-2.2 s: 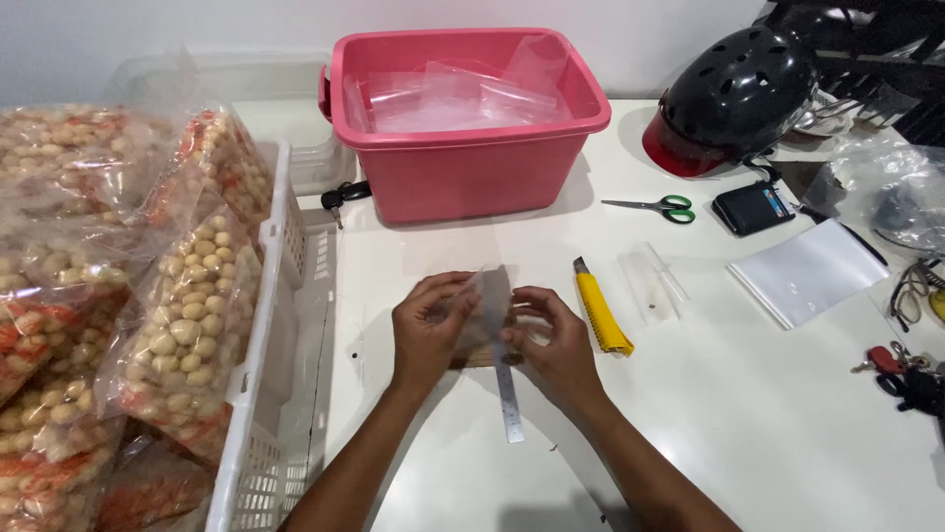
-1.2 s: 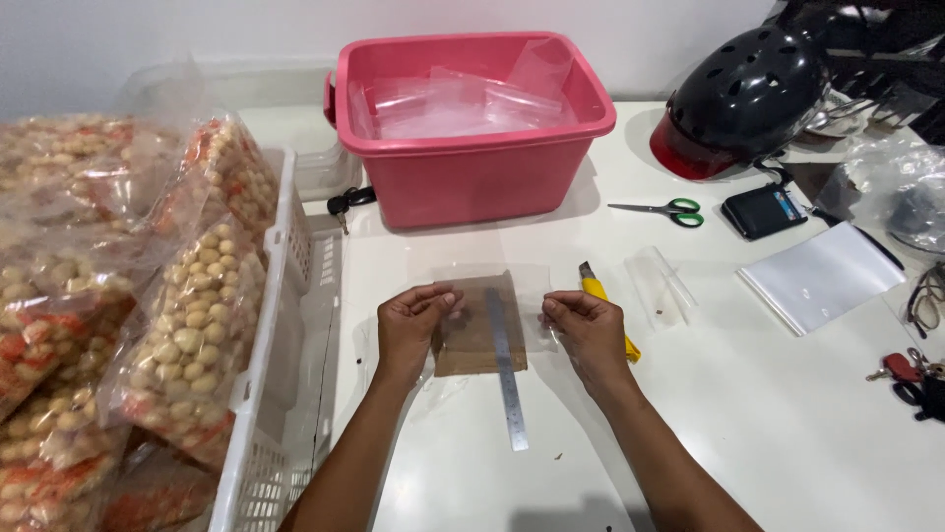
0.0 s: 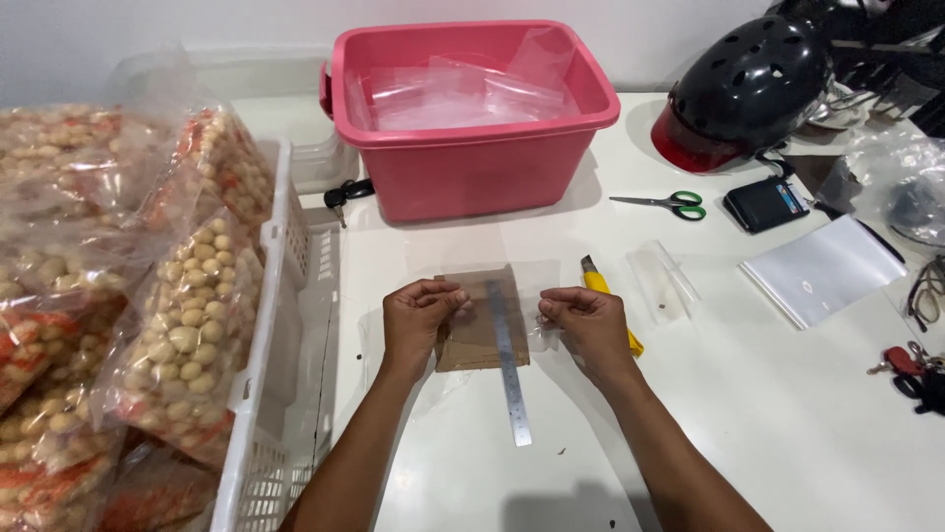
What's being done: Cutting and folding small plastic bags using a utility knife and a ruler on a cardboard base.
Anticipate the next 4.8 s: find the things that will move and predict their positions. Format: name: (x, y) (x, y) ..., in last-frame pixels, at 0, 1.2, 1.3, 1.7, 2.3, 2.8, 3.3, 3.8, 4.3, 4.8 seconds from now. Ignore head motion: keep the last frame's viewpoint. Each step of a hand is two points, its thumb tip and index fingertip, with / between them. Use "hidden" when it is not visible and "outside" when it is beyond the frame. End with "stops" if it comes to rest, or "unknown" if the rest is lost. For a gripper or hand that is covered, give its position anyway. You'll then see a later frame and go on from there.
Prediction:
left hand: (468, 294)/(461, 287) (477, 307)/(477, 300) (478, 305)/(477, 301) (479, 301)/(474, 304) (454, 285)/(469, 282) (466, 298)/(468, 279) (469, 295)/(468, 283) (457, 284)/(432, 282) (438, 272)/(433, 276) (505, 331)/(500, 294)
right hand: (540, 305)/(541, 296) (543, 306)/(545, 298) (542, 305)/(545, 298) (539, 304)/(538, 298) (554, 292)/(559, 290) (557, 292)/(552, 293) (560, 292)/(556, 290) (534, 321)/(531, 307) (526, 332)/(517, 332) (543, 309)/(530, 304)

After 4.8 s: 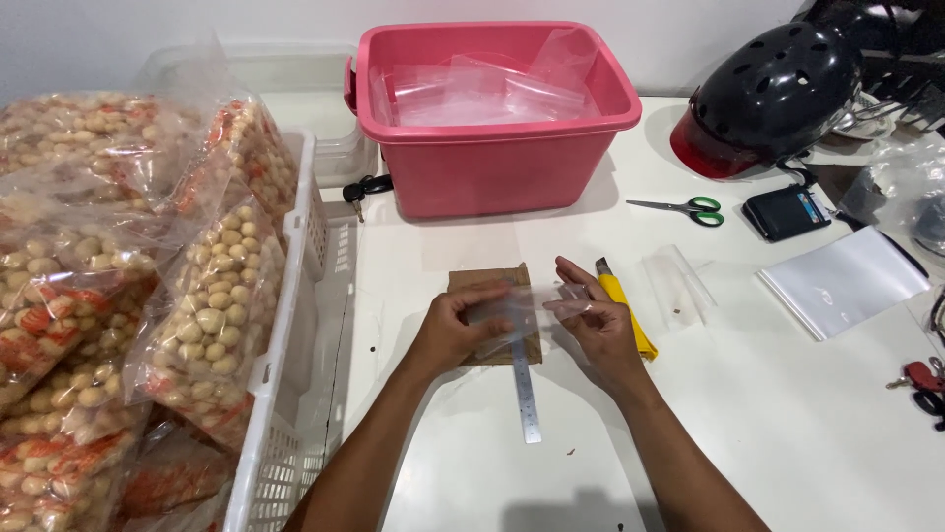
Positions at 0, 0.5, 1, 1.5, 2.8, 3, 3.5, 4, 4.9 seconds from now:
small clear plastic bag: (520, 313) (506, 311) (504, 318) (501, 312) (516, 305) (516, 307) (516, 306) (506, 309) (509, 350)
left hand: (516, 330)/(513, 293) (481, 286)/(486, 289) (490, 292)/(493, 291) (476, 286)/(481, 285) (486, 301)/(480, 288) (487, 297)/(482, 285) (485, 299)/(481, 285) (473, 279)/(480, 277) (509, 313)/(512, 308)
right hand: (556, 309)/(542, 304) (535, 324)/(529, 333) (537, 331)/(542, 311) (542, 325)/(534, 338) (558, 301)/(561, 287) (559, 302)/(563, 291) (560, 304)/(563, 291) (550, 309)/(548, 302) (532, 324)/(536, 310)

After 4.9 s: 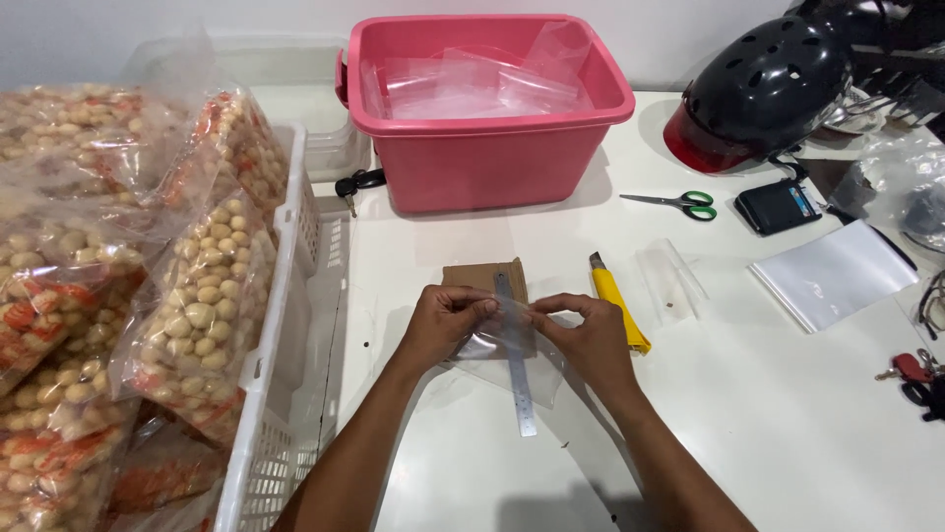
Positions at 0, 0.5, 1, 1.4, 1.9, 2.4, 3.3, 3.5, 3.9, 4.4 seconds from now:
small clear plastic bag: (505, 343) (510, 332) (511, 307) (534, 292) (517, 261) (505, 258) (535, 298) (530, 300) (526, 300) (521, 297)
left hand: (504, 306)/(508, 301) (492, 297)/(497, 291) (478, 281)/(481, 272) (499, 313)/(501, 305) (500, 288)/(499, 283) (493, 288)/(492, 280) (509, 311)/(509, 292) (499, 300)/(498, 293) (495, 296)/(496, 292) (490, 295)/(491, 291)
right hand: (527, 317)/(532, 302) (558, 308)/(558, 306) (549, 309)/(549, 305) (568, 290)/(567, 287) (509, 330)/(493, 297) (606, 281)/(573, 260) (580, 289)/(587, 266) (574, 290)/(577, 267) (586, 284)/(585, 267) (566, 295)/(566, 275)

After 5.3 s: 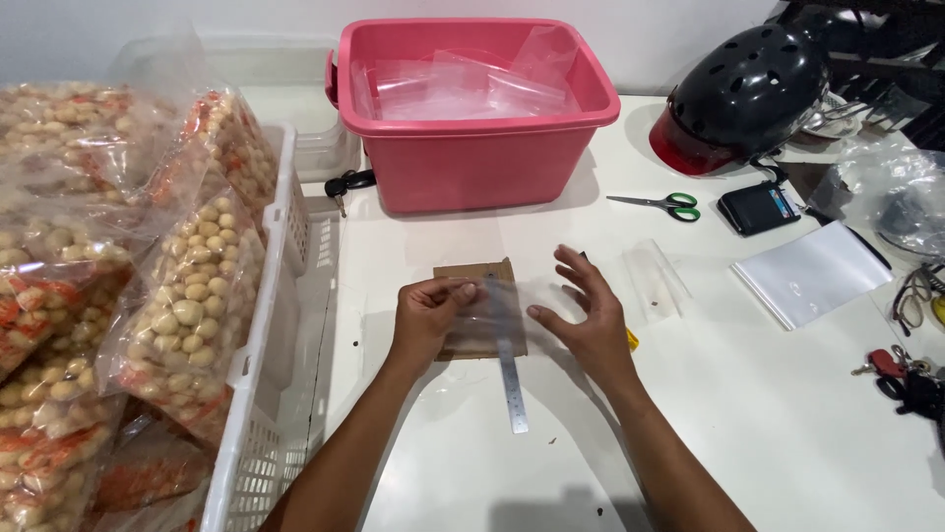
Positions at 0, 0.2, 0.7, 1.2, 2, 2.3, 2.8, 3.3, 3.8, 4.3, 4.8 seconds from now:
small clear plastic bag: (502, 315) (502, 345) (486, 316) (535, 115) (462, 90) hidden hidden hidden hidden hidden hidden
left hand: (479, 288)/(482, 282) (502, 308)/(503, 300) (463, 277)/(468, 272) (500, 311)/(499, 309) (494, 317)/(490, 316) (455, 314)/(452, 293) (458, 335)/(449, 302) (472, 344)/(453, 301) (477, 356)/(455, 301) (479, 354)/(451, 297) (465, 323)/(420, 268)
right hand: (528, 312)/(556, 255) (526, 314)/(523, 307) (530, 318)/(532, 296) (591, 121)/(612, 95) (511, 136)/(523, 118) (502, 349)/(492, 318) (499, 363)/(489, 327) (526, 339)/(544, 306) (557, 307)/(554, 283) (479, 357)/(500, 315) (485, 361)/(505, 319)

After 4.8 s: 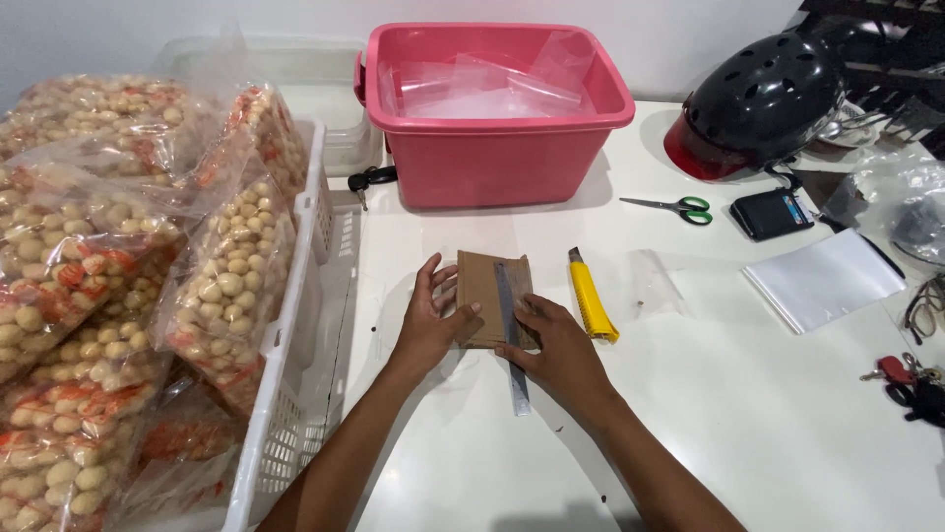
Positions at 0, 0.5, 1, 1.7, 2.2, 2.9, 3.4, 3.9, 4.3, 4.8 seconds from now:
brown cardboard square: (495, 301) (435, 267) (386, 254) (456, 286) (487, 319) (485, 314) (491, 295) stops
steel ruler: (512, 338) (535, 302) (493, 328) (571, 282) (571, 286) (566, 282) (582, 290) (580, 298) (584, 302) (593, 300)
left hand: (480, 310)/(438, 257) (410, 298)/(399, 260) (380, 295)/(357, 274) (437, 291)/(421, 305) (452, 333)/(479, 342) (489, 338)/(490, 328) (456, 301)/(414, 263) (463, 300)/(447, 272) stops
right hand: (497, 347)/(518, 310) (542, 320)/(545, 323) (503, 342)/(504, 315) (574, 301)/(579, 304) (572, 305)/(577, 304) (554, 317)/(565, 307) (530, 324)/(567, 331) (532, 317)/(567, 324) (535, 315)/(575, 323) (537, 309)/(579, 318)

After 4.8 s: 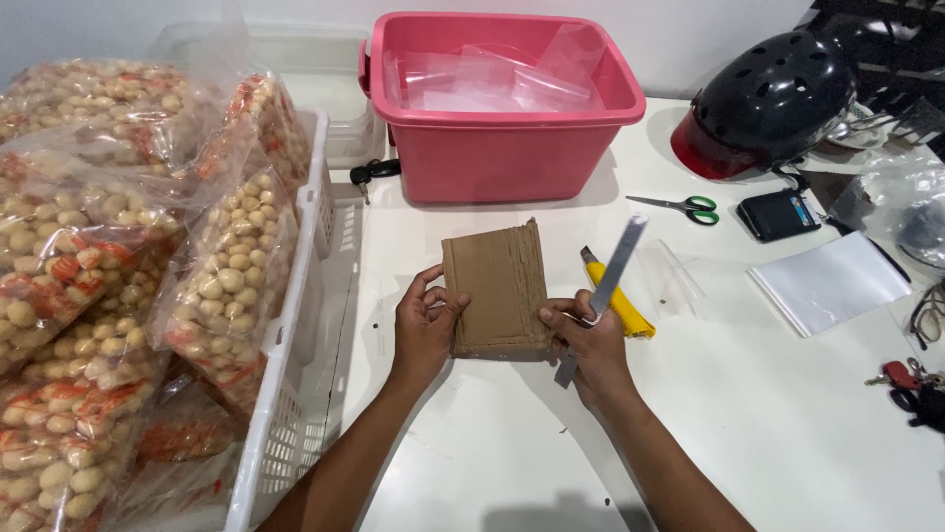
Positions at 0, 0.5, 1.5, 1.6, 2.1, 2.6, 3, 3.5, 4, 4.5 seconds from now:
brown cardboard square: (496, 291) (497, 294) (480, 291) (476, 290) (485, 306) (496, 300) stops
steel ruler: (600, 300) (599, 297) (604, 286) (599, 286) (574, 285) (562, 272) (538, 287) (519, 290) (520, 304) (519, 302)
yellow utility knife: (617, 294) (617, 294) (617, 294) (617, 294) (617, 294) (598, 291) (575, 299) (569, 291) (556, 279) (556, 279)
left hand: (465, 296)/(449, 266) (466, 301)/(450, 272) (456, 298)/(434, 266) (450, 301)/(428, 259) (487, 329)/(477, 314) (497, 338)/(487, 307) (501, 341)/(478, 289) (491, 333)/(482, 301) (488, 318)/(455, 295) (509, 336)/(497, 314)
right hand: (542, 308)/(584, 317) (540, 302)/(570, 315) (546, 309)/(578, 322) (562, 313)/(571, 302) (561, 315)/(582, 293) (553, 291)/(563, 302) (547, 319)/(549, 310) (534, 326)/(533, 304) stops

